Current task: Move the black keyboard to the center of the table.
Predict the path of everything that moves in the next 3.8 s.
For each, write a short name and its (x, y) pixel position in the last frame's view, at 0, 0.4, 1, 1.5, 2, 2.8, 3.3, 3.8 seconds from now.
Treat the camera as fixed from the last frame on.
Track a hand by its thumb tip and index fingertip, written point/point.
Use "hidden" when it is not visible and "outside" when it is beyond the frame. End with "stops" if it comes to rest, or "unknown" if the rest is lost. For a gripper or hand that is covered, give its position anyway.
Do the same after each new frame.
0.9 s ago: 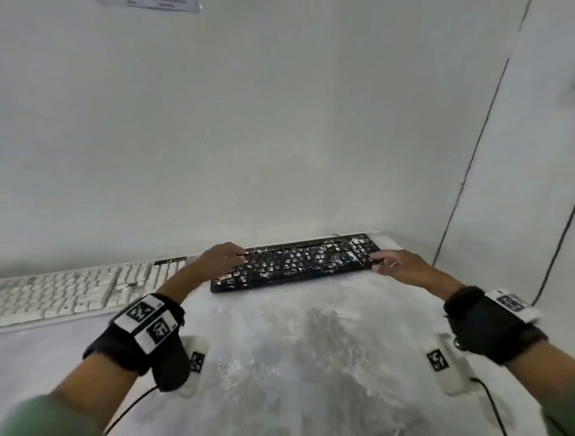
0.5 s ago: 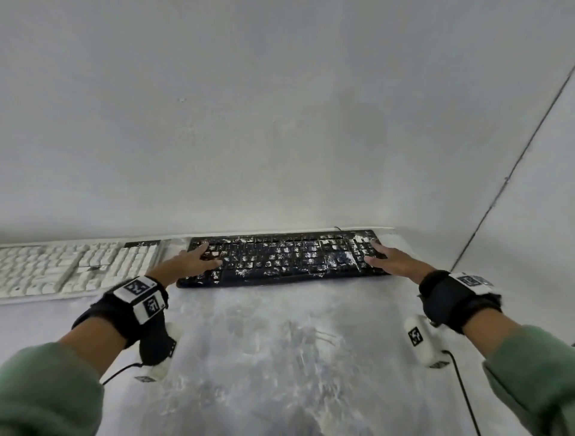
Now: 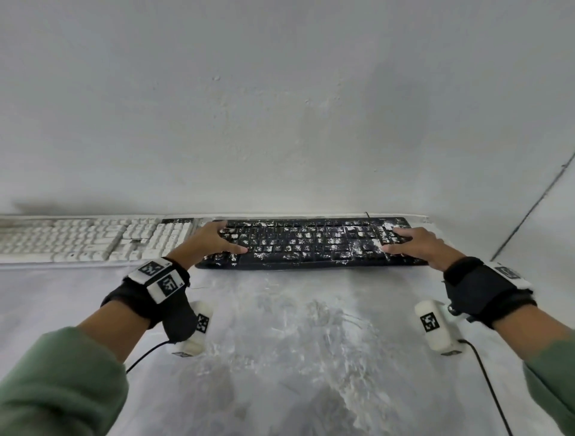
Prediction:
black keyboard with white speckles: (310, 242) (278, 251) (212, 318) (218, 320) (207, 333) stops
left hand: (245, 251)/(223, 225) (177, 265)/(161, 227) (54, 376)/(61, 308) (71, 368)/(73, 311) outside/(14, 286) outside outside outside
right hand: (376, 252)/(393, 234) (348, 279)/(369, 244) (263, 368)/(297, 326) (257, 380)/(289, 331) (101, 333)/(122, 279) outside outside outside

